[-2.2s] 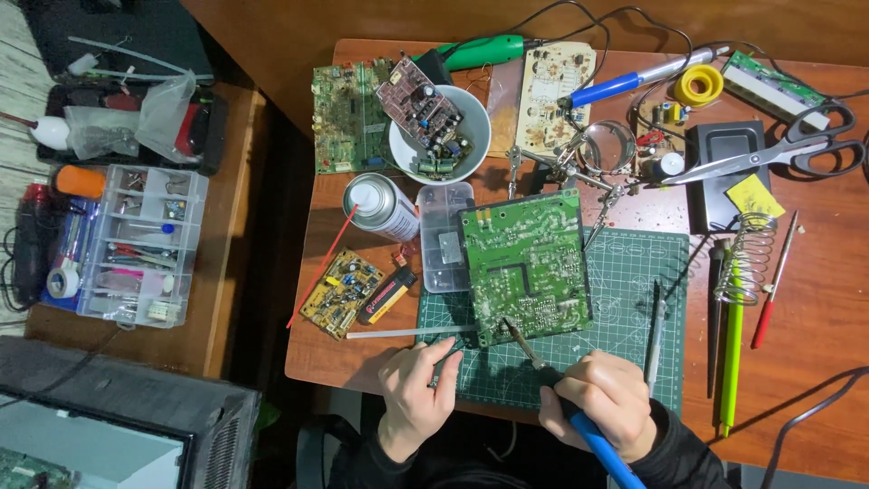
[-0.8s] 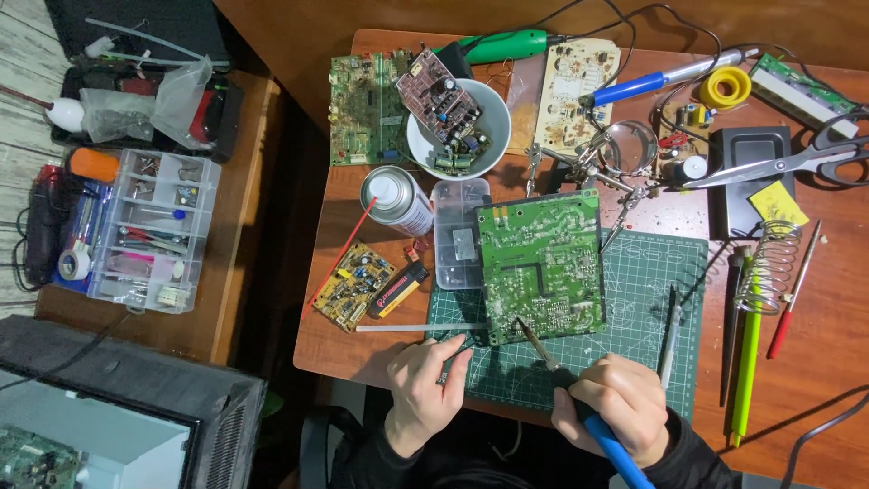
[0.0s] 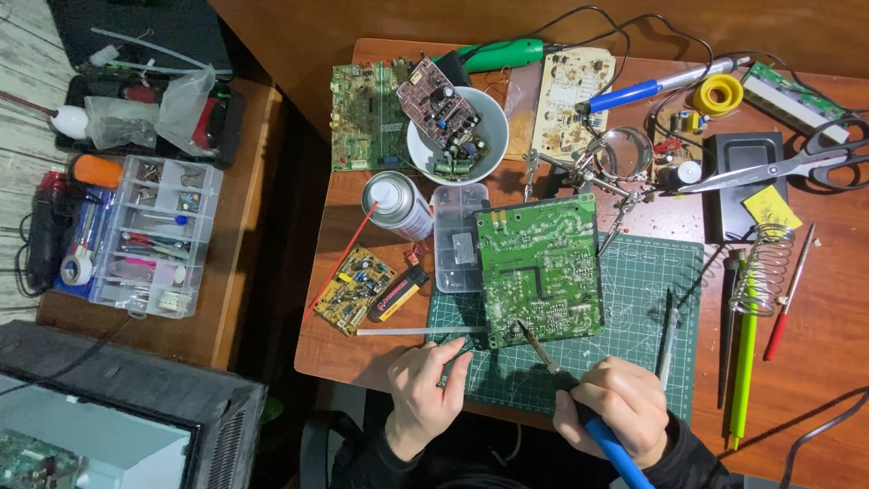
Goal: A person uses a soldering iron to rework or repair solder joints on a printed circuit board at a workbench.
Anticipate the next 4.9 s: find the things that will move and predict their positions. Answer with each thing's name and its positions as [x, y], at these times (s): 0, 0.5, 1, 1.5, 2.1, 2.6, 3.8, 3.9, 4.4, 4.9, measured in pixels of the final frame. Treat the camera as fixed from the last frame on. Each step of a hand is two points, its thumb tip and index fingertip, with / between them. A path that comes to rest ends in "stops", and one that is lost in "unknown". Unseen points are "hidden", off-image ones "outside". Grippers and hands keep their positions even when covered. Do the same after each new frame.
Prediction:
dark metal tweezers: [462, 350] [462, 351] [460, 351] [461, 350] [458, 350] [460, 350] [460, 351] [460, 352] [459, 352] [445, 356]
right hand: [557, 387]/[573, 399] [554, 389]/[572, 396] [552, 389]/[570, 396] [554, 395]/[570, 396] [555, 391]/[569, 398] [555, 390]/[568, 395] [552, 385]/[568, 394] [554, 385]/[570, 395] [550, 392]/[566, 397] [560, 389]/[582, 376]

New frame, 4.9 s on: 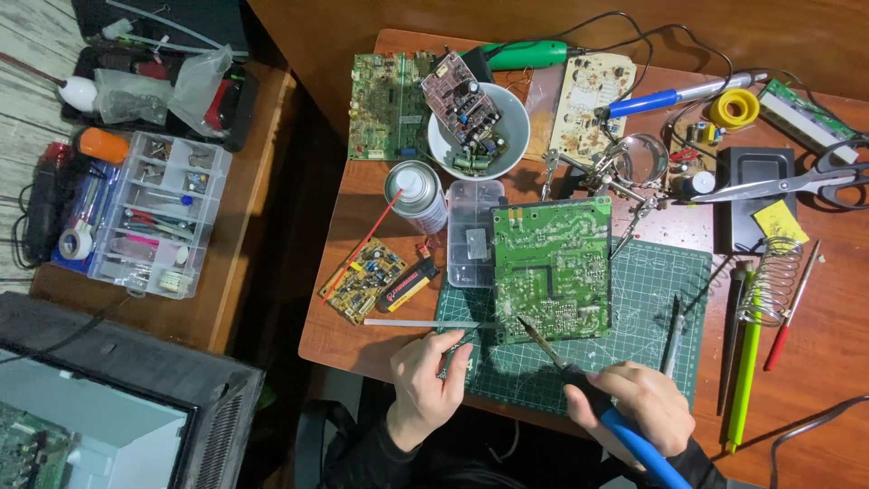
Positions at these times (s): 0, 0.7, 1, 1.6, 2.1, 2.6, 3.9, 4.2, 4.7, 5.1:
blue-handled soldering iron with black grip: [599, 402] [595, 405] [591, 406] [590, 407] [593, 411] [595, 411] [687, 433] [699, 440] [690, 431] [689, 424]
dark metal tweezers: [454, 349] [453, 351] [453, 352] [453, 352] [454, 351] [453, 354] [540, 395] [565, 376] [560, 380] [536, 380]
left hand: [467, 346]/[461, 335] [467, 349]/[462, 336] [467, 348]/[462, 336] [467, 349]/[461, 337] [468, 349]/[462, 337] [468, 350]/[462, 338] [553, 382]/[543, 380] [567, 383]/[553, 381] [557, 380]/[543, 389] [527, 391]/[529, 383]
right hand: [567, 387]/[590, 375] [562, 386]/[581, 385] [557, 388]/[574, 383] [559, 388]/[575, 382] [563, 392]/[576, 387] [571, 386]/[582, 391] [671, 468]/[686, 410] [676, 467]/[690, 414] [664, 440]/[682, 403] [662, 429]/[677, 398]

